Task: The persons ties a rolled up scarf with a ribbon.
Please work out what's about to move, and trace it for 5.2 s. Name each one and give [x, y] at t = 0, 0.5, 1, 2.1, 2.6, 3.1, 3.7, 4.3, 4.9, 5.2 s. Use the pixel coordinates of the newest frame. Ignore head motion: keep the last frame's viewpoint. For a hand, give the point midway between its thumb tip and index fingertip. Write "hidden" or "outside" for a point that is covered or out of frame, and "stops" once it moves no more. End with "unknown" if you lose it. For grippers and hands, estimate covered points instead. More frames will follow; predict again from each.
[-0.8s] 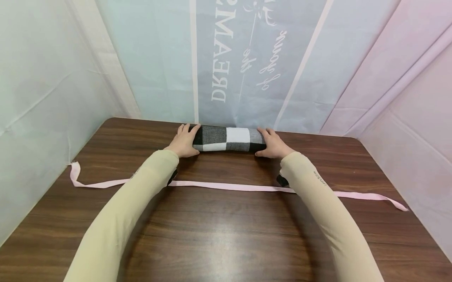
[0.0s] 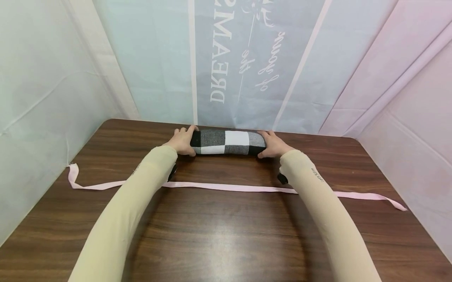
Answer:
rolled black and white checked scarf: [226, 143] [226, 146] [226, 146] [228, 143] [230, 145] [233, 148] [235, 150] [236, 155] [235, 158] [234, 162]
left hand: [198, 141] [194, 143] [192, 145] [193, 139] [194, 139] [196, 138] [198, 136] [202, 134] stops
right hand: [262, 143] [263, 148] [263, 148] [269, 144] [272, 148] [275, 152] [277, 160] [278, 169] [271, 174] [265, 181]

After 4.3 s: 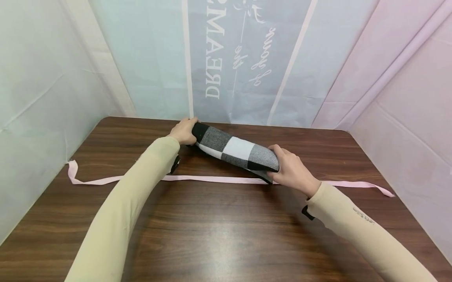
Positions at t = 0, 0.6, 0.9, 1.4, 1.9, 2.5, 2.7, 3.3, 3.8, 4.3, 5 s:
rolled black and white checked scarf: [232, 149] [231, 152] [230, 156] [229, 158] [229, 164] [228, 169] [229, 171] stops
left hand: [198, 130] [199, 128] [200, 128] [206, 128] [214, 127] [222, 128] [224, 131] [224, 133] [220, 129] [219, 130] [226, 130]
right hand: [273, 161] [266, 166] [260, 173] [254, 183] [246, 197] [238, 205] [238, 207] [236, 210] [234, 213] [233, 214] [231, 217]

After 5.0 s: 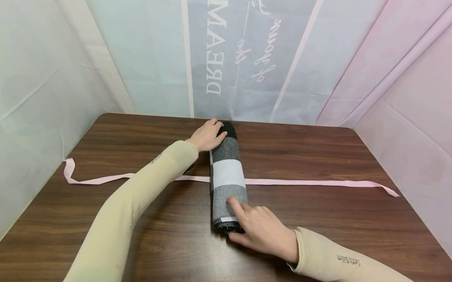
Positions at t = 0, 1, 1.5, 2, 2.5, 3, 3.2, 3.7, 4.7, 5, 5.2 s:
left hand: [227, 129] [227, 129] [221, 129] [207, 134] [201, 138] [193, 143] [190, 147] [183, 153] [175, 166] [172, 170] [170, 173]
right hand: [232, 221] [233, 222] [242, 201] [253, 194] [260, 187] [269, 184] [270, 182] [276, 179] [281, 178] stops

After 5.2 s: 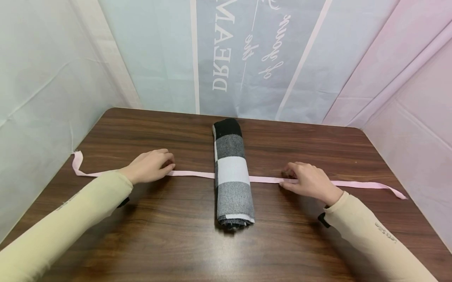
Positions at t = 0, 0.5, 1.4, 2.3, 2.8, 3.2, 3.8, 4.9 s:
left hand: [175, 168] [168, 171] [160, 172] [161, 161] [164, 153] [170, 146] [180, 140] [197, 131]
right hand: [288, 179] [300, 181] [312, 181] [310, 176] [308, 163] [301, 156] [290, 151] [282, 145]

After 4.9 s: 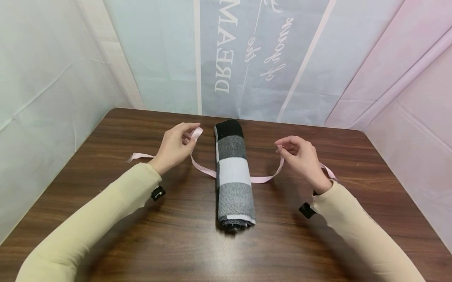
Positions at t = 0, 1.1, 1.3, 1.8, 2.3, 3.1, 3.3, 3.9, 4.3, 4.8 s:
pink ribbon: [213, 174] [213, 173] [213, 173] [212, 171] [228, 137] [232, 137] [233, 138] [233, 140] [233, 145] [233, 150]
left hand: [199, 132] [216, 130] [219, 129] [227, 131] [232, 133] [236, 136] [233, 133] [232, 138] [227, 142] [222, 149]
right hand: [283, 147] [260, 143] [254, 144] [243, 142] [237, 140] [235, 141] [236, 139] [239, 138] [244, 138] [245, 136]

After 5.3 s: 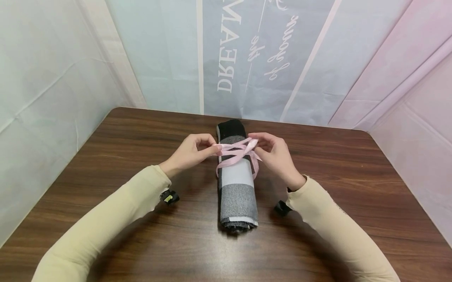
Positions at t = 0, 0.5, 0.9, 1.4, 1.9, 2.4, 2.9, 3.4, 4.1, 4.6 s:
pink ribbon: [237, 154] [236, 155] [236, 156] [236, 156] [238, 154] [236, 157] [238, 159] [236, 163] stops
left hand: [220, 151] [217, 151] [212, 150] [207, 146] [203, 146] [195, 152] [191, 156] [187, 162] [179, 169] [176, 168]
right hand: [257, 141] [262, 148] [268, 152] [275, 152] [279, 145] [286, 144] [290, 152] [295, 161] [299, 165] [301, 168]

